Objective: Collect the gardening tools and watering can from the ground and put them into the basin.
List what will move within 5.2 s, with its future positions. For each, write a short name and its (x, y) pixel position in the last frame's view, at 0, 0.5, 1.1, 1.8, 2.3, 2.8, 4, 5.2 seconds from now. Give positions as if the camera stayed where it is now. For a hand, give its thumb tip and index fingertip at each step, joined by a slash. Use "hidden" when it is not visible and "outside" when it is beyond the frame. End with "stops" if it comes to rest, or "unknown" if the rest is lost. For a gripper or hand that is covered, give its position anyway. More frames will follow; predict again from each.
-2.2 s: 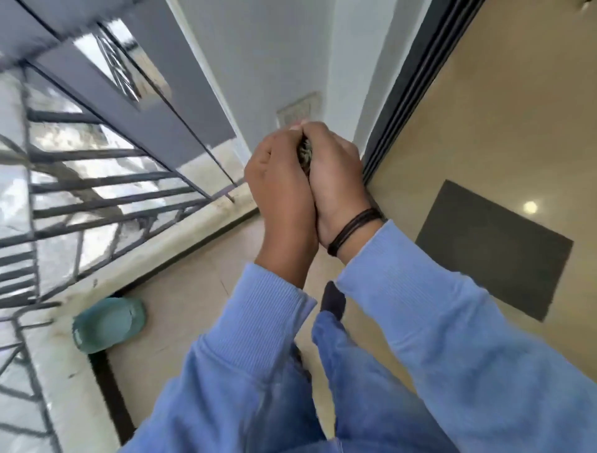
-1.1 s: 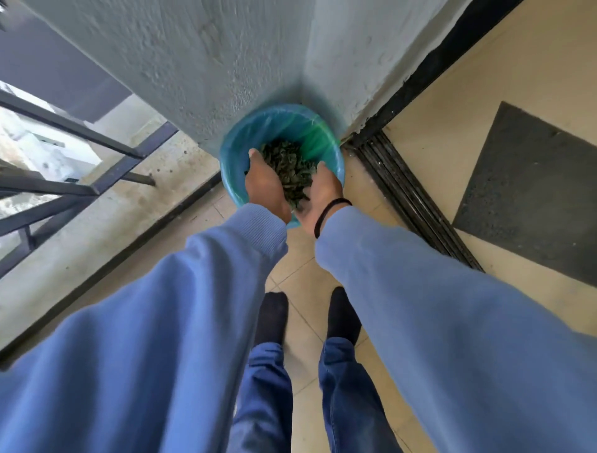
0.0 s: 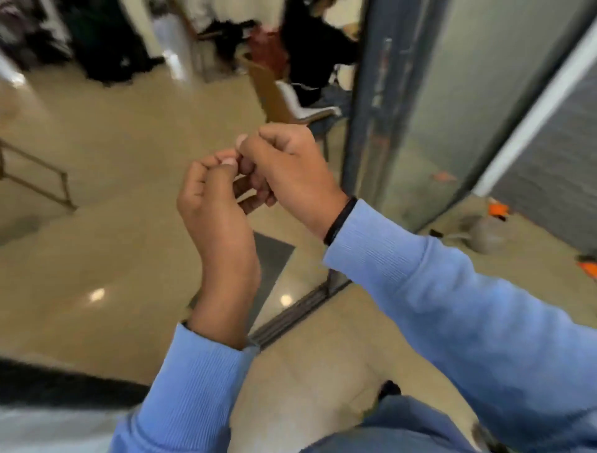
grey watering can: (485, 234) (485, 234) (485, 234) (485, 234) (486, 230) (500, 229) outside outside

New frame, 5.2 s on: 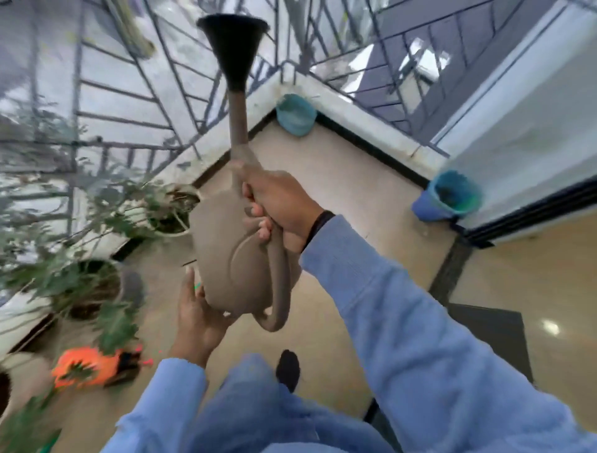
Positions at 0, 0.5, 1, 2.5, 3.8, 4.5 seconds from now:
grey watering can: (241, 252) (375, 125) (431, 103) (400, 162) (397, 167) (397, 167)
left hand: (209, 270)/(226, 273) (334, 145)/(350, 162) (380, 104)/(394, 118) (374, 178)/(383, 182) (372, 156)/(376, 158) (330, 76)/(336, 72)
right hand: (233, 163)/(249, 192) (393, 75)/(402, 91) (410, 117)/(418, 117) (394, 178)/(392, 181) (372, 156)/(378, 155) (328, 75)/(341, 73)

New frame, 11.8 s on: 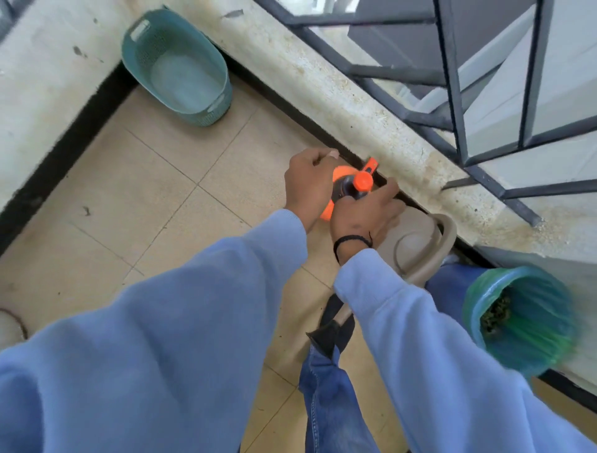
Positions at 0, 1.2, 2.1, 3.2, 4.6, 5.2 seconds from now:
orange spray bottle: (345, 187) hidden hidden (328, 207) stops

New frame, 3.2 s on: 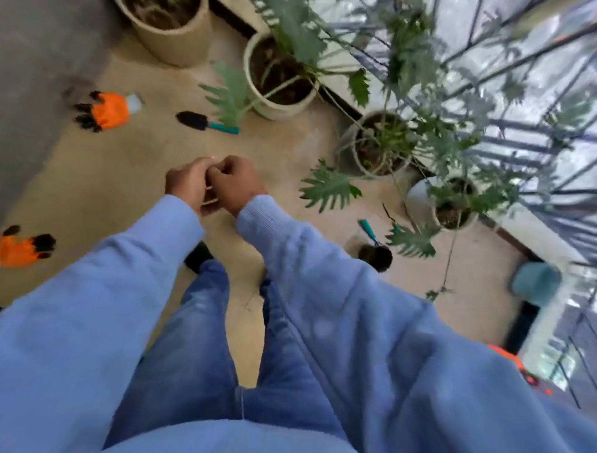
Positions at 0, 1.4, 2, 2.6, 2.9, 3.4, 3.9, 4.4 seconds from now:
trowel with teal handle: (205, 123) (204, 123) (201, 119) (127, 63) outside outside outside outside
left hand: (216, 161)/(220, 166) (205, 137)/(211, 141) (200, 129)/(213, 131) (133, 76)/(140, 76) outside outside outside outside
right hand: (207, 174)/(210, 185) (219, 135)/(221, 126) (216, 129)/(216, 125) (139, 76)/(151, 99) outside outside outside outside

